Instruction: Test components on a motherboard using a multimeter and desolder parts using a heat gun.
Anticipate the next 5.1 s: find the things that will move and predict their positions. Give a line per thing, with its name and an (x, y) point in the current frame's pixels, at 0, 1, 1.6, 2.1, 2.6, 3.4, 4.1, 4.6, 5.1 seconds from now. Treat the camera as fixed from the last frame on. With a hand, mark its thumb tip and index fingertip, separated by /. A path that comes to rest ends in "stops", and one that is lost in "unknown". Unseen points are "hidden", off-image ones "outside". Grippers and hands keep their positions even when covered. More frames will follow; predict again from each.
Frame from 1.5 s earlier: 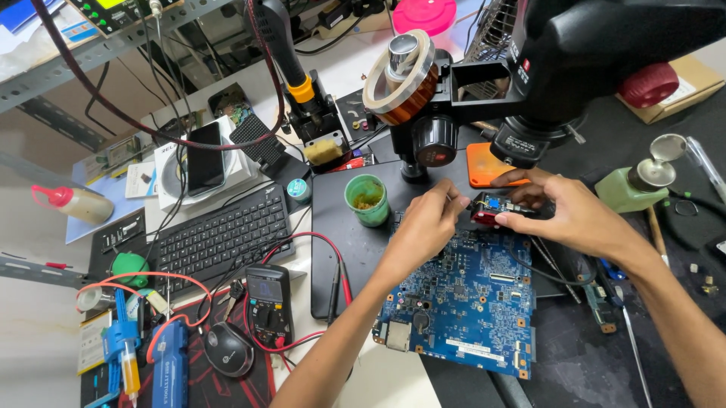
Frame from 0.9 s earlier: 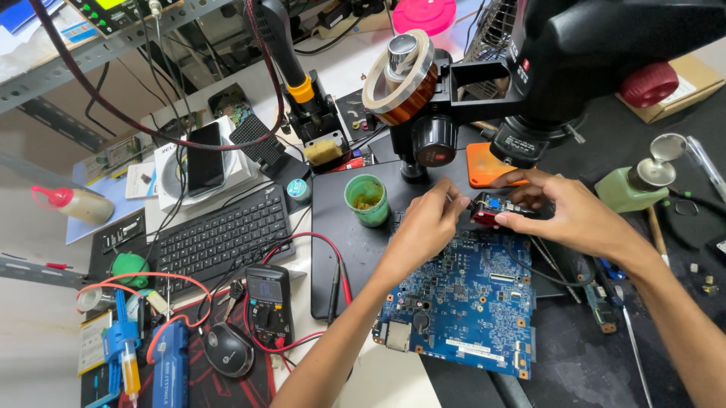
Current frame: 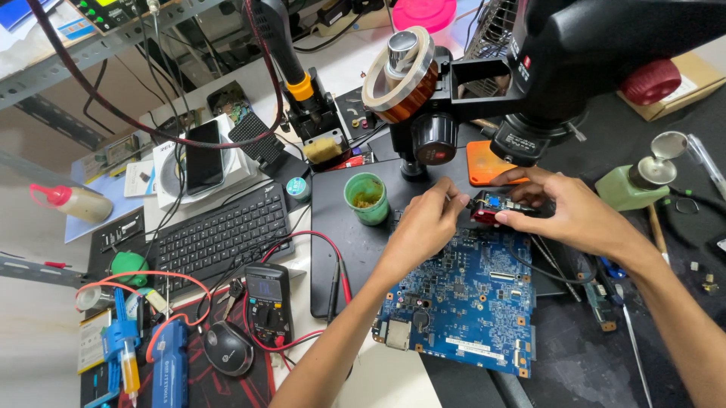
small red and blue tester module: (493, 209) (494, 209) (513, 186) (525, 189) (521, 192) (505, 185) (489, 189) stops
orange rectangular block: (491, 163) (491, 163) (491, 163) (501, 168) (502, 168) (482, 192) (490, 197) stops
black USB cable: (556, 278) (556, 278) (556, 278) (556, 278) (556, 278) (556, 278) (556, 278) (551, 258) (572, 241)
left hand: (464, 197)/(455, 203) (463, 200)/(455, 204) (466, 193)/(461, 190) (494, 191)/(476, 131) (484, 187)/(483, 142) (450, 205)/(459, 146) (472, 214)/(475, 154) (475, 196)/(485, 159) (471, 190)/(478, 169)
right hand: (501, 221)/(498, 182) (501, 222)/(497, 180) (517, 200)/(526, 168) (534, 201)/(541, 162) (530, 205)/(542, 163) (515, 199)/(528, 165) (499, 200)/(504, 158) (574, 245)/(569, 231) (564, 191)/(554, 175)

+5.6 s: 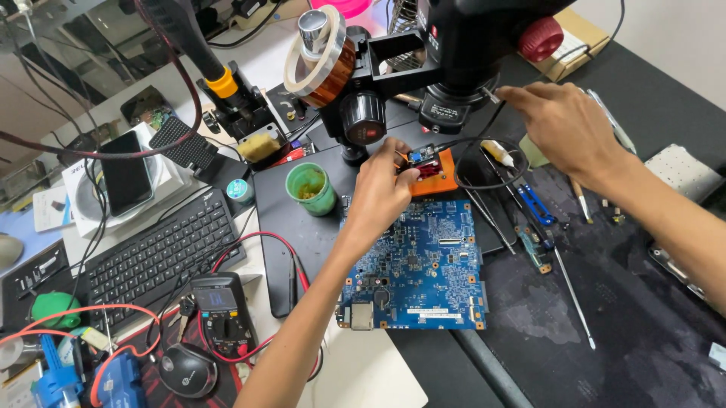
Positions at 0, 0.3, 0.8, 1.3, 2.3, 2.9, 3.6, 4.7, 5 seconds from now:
small red and blue tester module: (423, 162) (420, 160) (417, 156) (421, 160) (426, 162) (432, 158) (451, 171) (468, 200) (445, 194)
black USB cable: (490, 125) (547, 92) (598, 62) (579, 73) (539, 97) (556, 86) (569, 134) (531, 197) (615, 168)
left hand: (414, 170)/(404, 151) (415, 169)/(403, 152) (412, 167)/(399, 153) (412, 166)/(402, 154) (421, 169)/(408, 153) (422, 163)/(414, 146) (441, 178)/(433, 155) (457, 218)/(450, 185) (435, 210)/(426, 175)
right hand: (519, 103)/(506, 92) (572, 80)/(577, 54) (680, 52)/(667, 50) (637, 80)/(639, 77) (564, 136)/(597, 98) (648, 84)/(654, 84) (627, 192)/(628, 156) (506, 208)/(504, 190) (608, 175)/(606, 162)

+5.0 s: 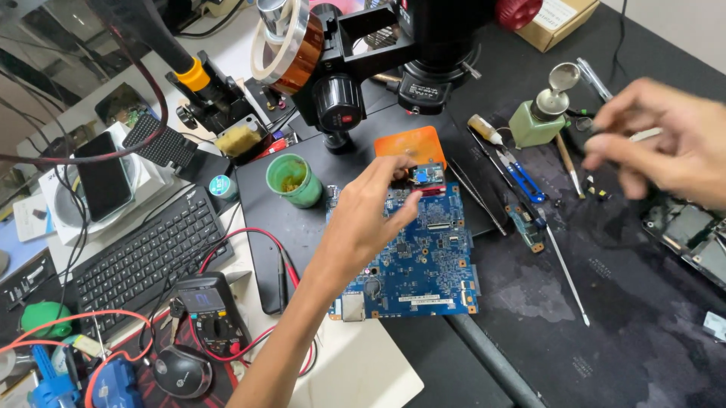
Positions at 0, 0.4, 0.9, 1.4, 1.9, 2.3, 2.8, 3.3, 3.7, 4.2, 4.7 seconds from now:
small red and blue tester module: (428, 179) (450, 177) (445, 171) (435, 171) (436, 171) (440, 173) (442, 176) (437, 168) (432, 171) (434, 174) (416, 153)
black USB cable: (601, 142) (716, 67) (539, 176) (515, 171) (514, 170) (514, 168) (517, 169) (504, 162) (500, 168) (500, 172) (468, 141)
left hand: (419, 195)/(407, 160) (442, 193)/(429, 163) (439, 186)/(429, 159) (429, 185)/(420, 157) (432, 186)/(423, 158) (434, 188)/(427, 159) (435, 190)/(429, 162) (431, 183)/(421, 152) (426, 188)/(424, 156) (427, 190)/(425, 159) (415, 165)/(402, 141)
right hand: (596, 150)/(594, 136) (652, 131)/(647, 113) (504, 181)/(500, 161) (481, 174)/(475, 159) (481, 173)/(475, 159) (481, 174)/(474, 158) (479, 174)/(474, 158) (476, 172)/(471, 157) (474, 181)/(466, 164) (472, 182)/(465, 167) (450, 148)/(446, 139)

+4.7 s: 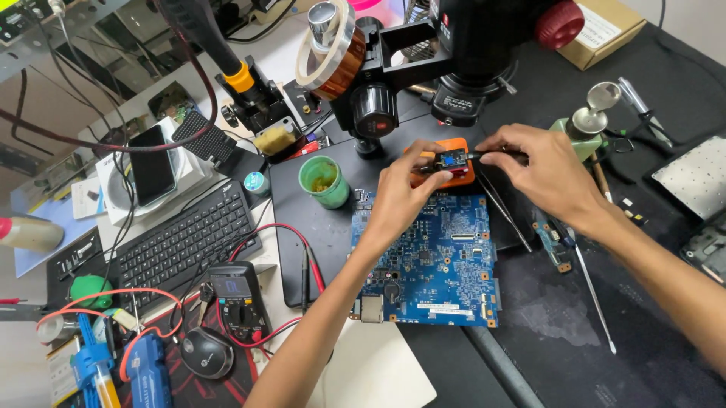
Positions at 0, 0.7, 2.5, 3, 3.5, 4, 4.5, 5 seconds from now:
small red and blue tester module: (451, 162) (455, 165) (477, 141) (462, 146) (459, 156) (459, 158) (458, 160) (461, 167)
black USB cable: (508, 154) (495, 154) hidden (559, 157) stops
green dispenser bottle with metal lid: (579, 135) (579, 135) (579, 135) (579, 135) (579, 135) (582, 139) (623, 131) (580, 80)
left hand: (450, 174)/(439, 150) (448, 176)/(444, 149) (472, 148)/(457, 139) (459, 153)/(444, 139) (457, 167)/(441, 152) (457, 170)/(440, 153) (453, 172)/(441, 151) (453, 176)/(443, 152)
right hand: (488, 160)/(483, 150) (506, 163)/(499, 151) unknown

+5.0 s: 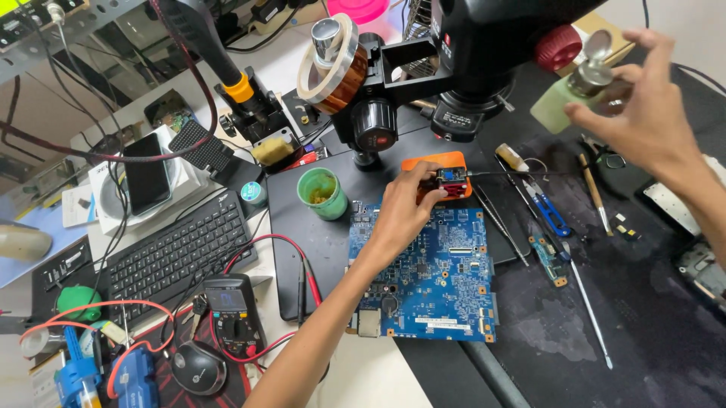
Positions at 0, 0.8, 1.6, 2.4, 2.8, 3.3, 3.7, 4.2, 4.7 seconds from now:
green dispenser bottle with metal lid: (567, 99) (515, 109) stops
black and yellow heat gun: (217, 57) (217, 57) (217, 57) (217, 57) (217, 57) (217, 57) (217, 57) (179, 41) (187, 38)
left hand: (444, 189)/(434, 165) (434, 192)/(432, 158) (420, 188)/(425, 178) (434, 233)/(433, 213) (359, 202)/(363, 207) (285, 116)/(250, 98) (224, 43)/(162, 40) (216, 52)/(191, 51) (216, 45)/(189, 43)
right hand: (573, 108)/(629, 41) (522, 142)/(568, 85) (461, 199)/(462, 167) (490, 226)/(508, 219) (490, 232)/(493, 221) (409, 274)/(401, 252) (414, 287)/(404, 274) (415, 277)/(404, 261) (413, 274)/(405, 255)

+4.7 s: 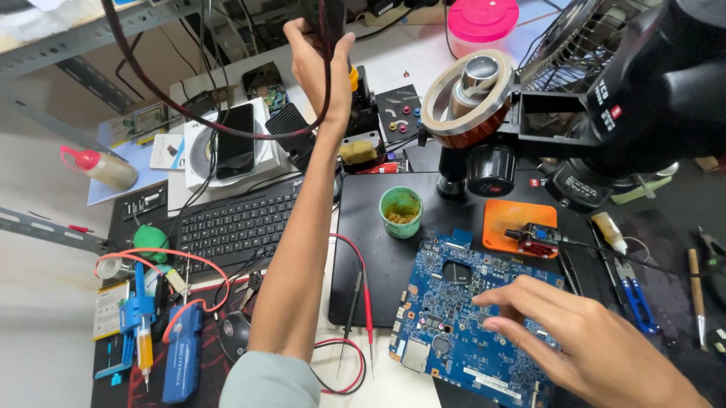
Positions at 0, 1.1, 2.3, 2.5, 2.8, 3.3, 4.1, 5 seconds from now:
black and yellow heat gun: (331, 28) (362, 196) (456, 196) (454, 196) (458, 197) (457, 197) (441, 196) (440, 198)
metal tweezers: (568, 272) (568, 272) (609, 282) (591, 283) (567, 282) (577, 285) (555, 275) (545, 277)
left hand: (345, 36)/(320, 28) (382, 198)/(345, 162) (490, 195)/(486, 203) (486, 195)/(484, 198) (488, 198)/(486, 203) (489, 198)/(484, 196) (468, 194)/(461, 183) (469, 198)/(463, 190)
right hand: (496, 333)/(487, 306) (616, 300)/(611, 284) (604, 297)/(619, 282) (594, 302)/(608, 282) (579, 301)/(582, 273) (579, 301)/(579, 274) (558, 293)/(558, 269) (548, 293)/(550, 269)

